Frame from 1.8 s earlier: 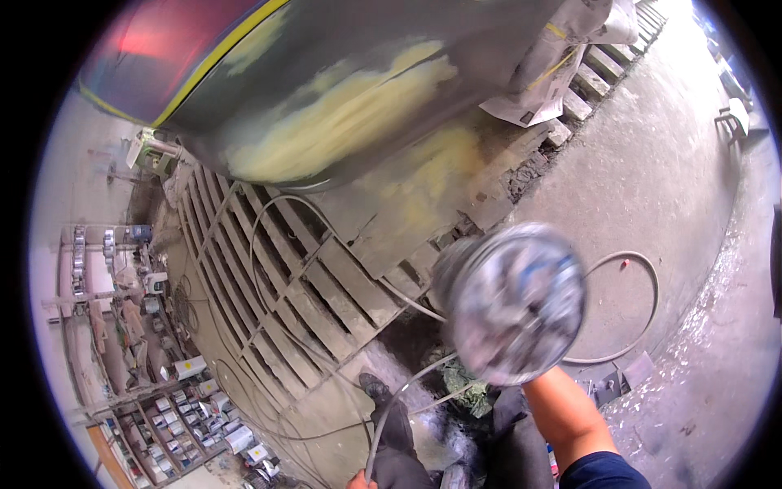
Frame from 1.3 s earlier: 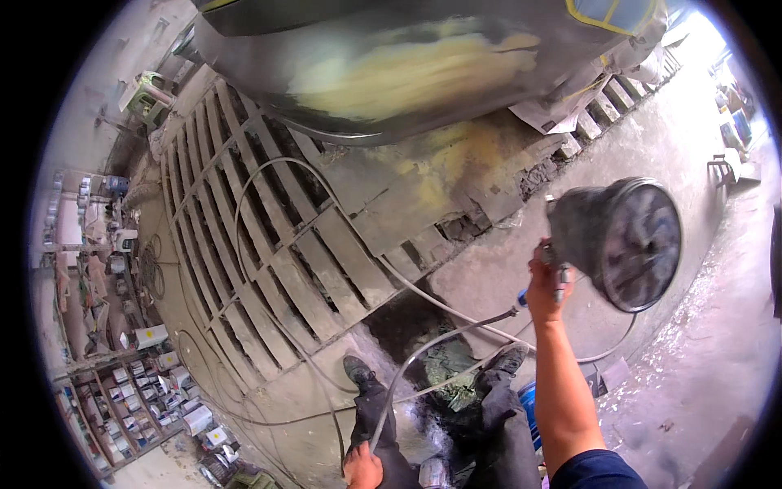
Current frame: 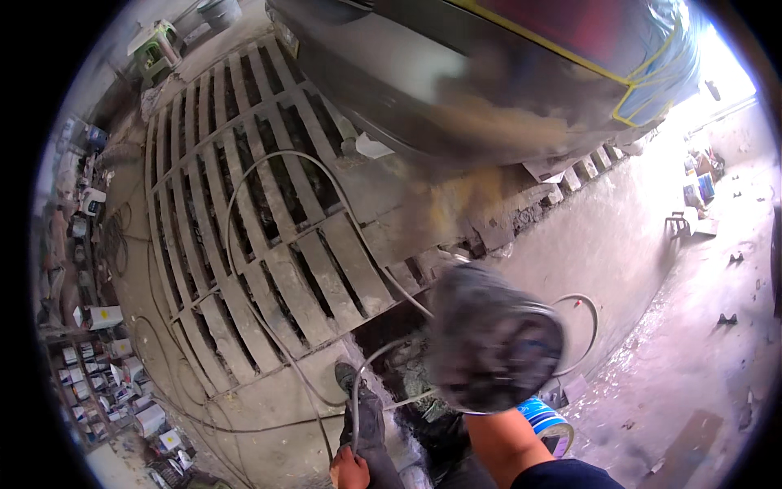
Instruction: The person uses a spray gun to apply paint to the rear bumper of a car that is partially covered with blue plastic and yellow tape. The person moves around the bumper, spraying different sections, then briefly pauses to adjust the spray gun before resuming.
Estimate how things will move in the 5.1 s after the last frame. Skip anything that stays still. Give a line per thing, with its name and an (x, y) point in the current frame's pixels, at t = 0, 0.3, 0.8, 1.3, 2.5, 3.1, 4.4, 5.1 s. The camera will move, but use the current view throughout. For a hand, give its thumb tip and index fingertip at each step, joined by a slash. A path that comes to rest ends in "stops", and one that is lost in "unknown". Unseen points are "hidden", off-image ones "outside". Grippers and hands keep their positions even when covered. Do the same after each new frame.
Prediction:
paint spray gun with grey cup: (489, 336) (549, 328) (526, 291) (559, 303) (650, 304) (679, 282) (619, 243) (608, 264)
long grey air hose: (363, 367) (364, 389) (313, 372) (343, 387) (363, 377) (367, 363) (362, 380) (368, 370)
left hand: (359, 459)/(349, 449) (336, 454)/(329, 448) (288, 473)/(286, 472) outside outside outside outside (337, 482)/(336, 481)
right hand: (440, 311)/(451, 292) (483, 334)/(497, 318) (447, 311)/(450, 302) (491, 329)/(489, 316) (606, 308)/(600, 299) (637, 283)/(629, 275) (586, 280)/(582, 282) (582, 305)/(580, 295)

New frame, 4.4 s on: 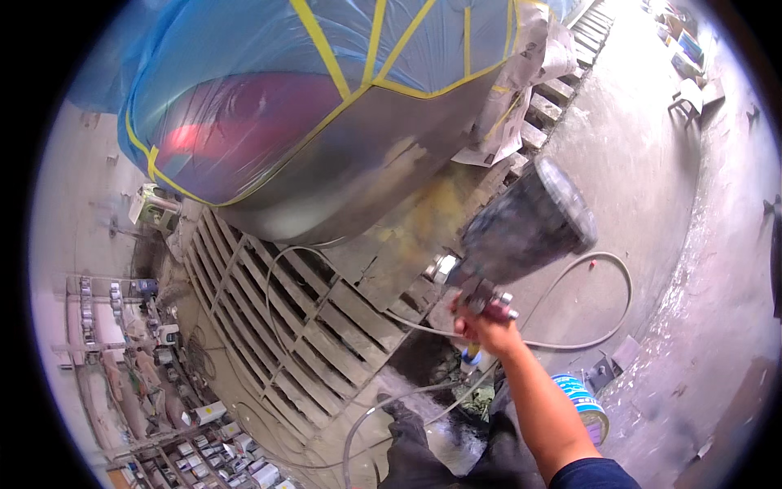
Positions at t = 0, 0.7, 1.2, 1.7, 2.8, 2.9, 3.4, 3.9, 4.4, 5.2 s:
paint spray gun with grey cup: (513, 238) (515, 265) (616, 208) (646, 165) (616, 177) (603, 183) (602, 94) (557, 148) (592, 205) (601, 173)
long grey air hose: (381, 405) (384, 396) (402, 372) (434, 361) (487, 337) (501, 345) (514, 313) (523, 329) (519, 331) (526, 312)
left hand: outside (362, 484)/(364, 483) (380, 477)/(381, 478) (397, 462)/(397, 463) (493, 429)/(492, 430) (508, 429)/(505, 430) (542, 417)/(537, 418) (562, 397)/(551, 399) (580, 395)/(563, 395) (584, 382)/(573, 380)
right hand: (465, 305)/(464, 307) (461, 334)/(458, 324) (562, 245)/(556, 236) (602, 203)/(600, 207) (609, 199)/(596, 194) (610, 214)/(598, 200) (593, 134)/(583, 132) (558, 187)/(556, 187) (559, 234)/(558, 230) (566, 219)/(563, 210)

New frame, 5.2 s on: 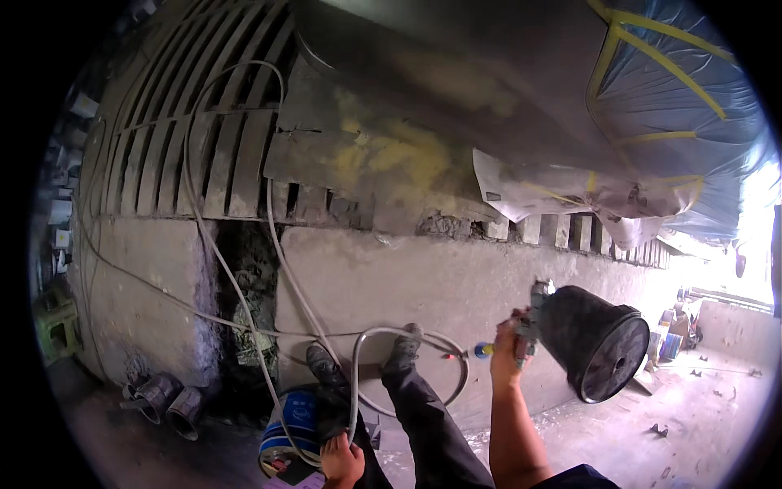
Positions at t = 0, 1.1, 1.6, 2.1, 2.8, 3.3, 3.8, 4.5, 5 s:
paint spray gun with grey cup: (577, 335) (566, 315) (610, 332) (431, 299) (550, 307) (647, 359) (631, 308) (642, 346) (613, 402)
long grey air hose: (369, 333) (359, 339) (354, 324) (331, 348) (346, 353) (364, 355) (360, 376) (337, 399) (261, 395)
left hand: (353, 445)/(346, 433) (347, 443)/(338, 435) (345, 441)/(337, 435) (342, 439)/(334, 433) (340, 438)/(332, 433) (313, 442)/(305, 432) (292, 457)/(280, 452) (276, 468)/(267, 458) (225, 465)/(221, 456)
right hand: (506, 323)/(512, 314) (488, 312)/(493, 302) (527, 314)/(532, 302) (429, 281)/(439, 258) (460, 334)/(456, 329) (583, 362)/(578, 364) (580, 356)/(588, 343) (584, 383)/(595, 369) (490, 437)/(495, 430)

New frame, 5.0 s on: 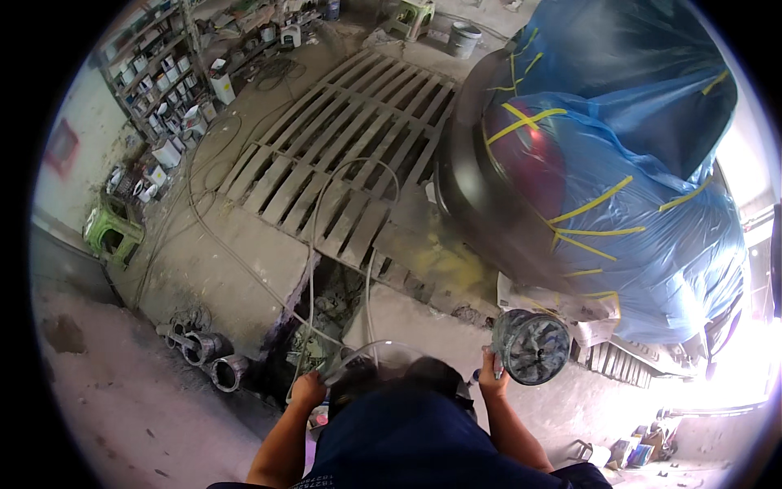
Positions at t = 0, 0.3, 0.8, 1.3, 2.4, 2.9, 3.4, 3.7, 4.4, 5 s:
paint spray gun with grey cup: (527, 346) (517, 330) (470, 285) (421, 253) (393, 227) (377, 224) (390, 179) (406, 225) (348, 160) (264, 162)
long grey air hose: (376, 344) (351, 326) (321, 282) (297, 212) (295, 143) (305, 136) (311, 127) (316, 139) (306, 141) (284, 146)
left hand: (320, 383)/(317, 379) (307, 366)/(305, 361) (276, 304)/(273, 296) (224, 212)/(225, 206) (254, 115)/(254, 114) (274, 100)/(274, 99) (285, 86)/(286, 86) (287, 92)/(288, 92) (279, 98)/(280, 98) (265, 103)/(270, 104)
right hand: (485, 353)/(486, 351) (467, 336)/(464, 337) (430, 296)/(433, 297) (383, 255)/(381, 257) (356, 208)/(360, 212) (342, 198)/(344, 203) (356, 155)/(361, 158) (373, 195)/(369, 197) (325, 145)/(336, 147) (260, 148)/(270, 151)

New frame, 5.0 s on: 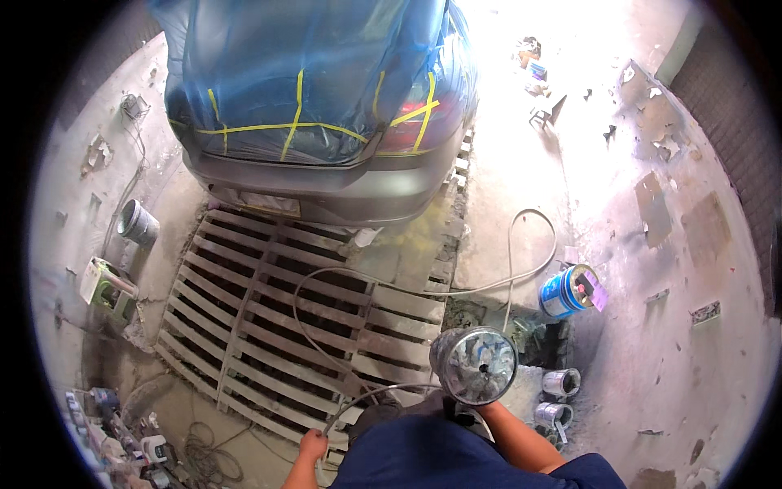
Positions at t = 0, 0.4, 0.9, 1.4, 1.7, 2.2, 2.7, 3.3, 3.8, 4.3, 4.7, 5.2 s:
paint spray gun with grey cup: (472, 366) (490, 384) (522, 405) (490, 422) (475, 434) (490, 427) (523, 404) (515, 386) (434, 350) (407, 270) (386, 230) (375, 232)
long grey air hose: (379, 390) (364, 384) (366, 417) (366, 469) hidden hidden hidden hidden hidden hidden hidden hidden
left hand: (325, 438)/(319, 433) (348, 452)/(344, 445) outside outside unknown
right hand: (452, 383)/(451, 370) (475, 412)/(474, 400) (499, 434)/(499, 431) (472, 452)/(474, 449) (461, 461)/(462, 452) (473, 459)/(472, 451) (500, 438)/(501, 430) (483, 424)/(481, 412) (394, 384)/(399, 371) (361, 303)/(366, 294) (353, 271)/(357, 264) (339, 261)/(343, 263)

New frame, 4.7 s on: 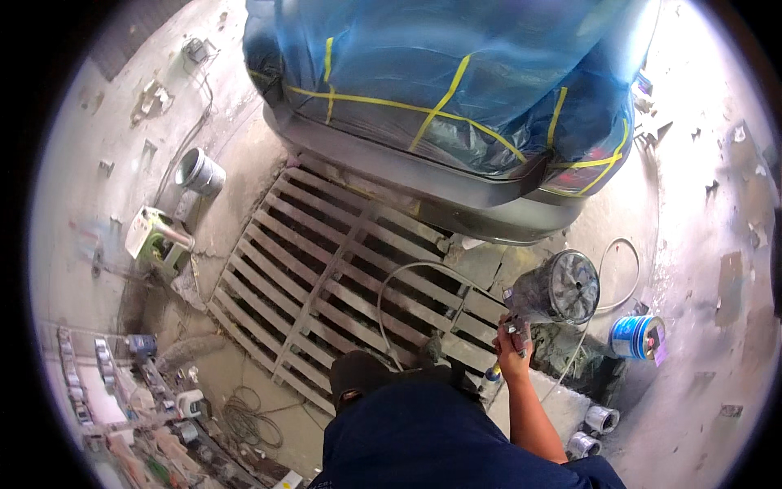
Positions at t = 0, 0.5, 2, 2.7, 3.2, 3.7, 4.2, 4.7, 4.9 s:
paint spray gun with grey cup: (546, 293) (535, 292) (486, 275) (374, 237) (396, 245) (423, 277) (466, 308) (429, 283) (414, 271)
long grey air hose: hidden hidden hidden (336, 225) (345, 238) (359, 260) (368, 272) (368, 267) (368, 259)
right hand: (502, 329)/(506, 320) (490, 316)/(493, 317) (419, 296)/(418, 303) (330, 254)/(336, 259) (344, 258)/(348, 259) (373, 279)/(373, 283) (414, 304)/(411, 305) (377, 289)/(376, 292) (370, 282)/(369, 285)

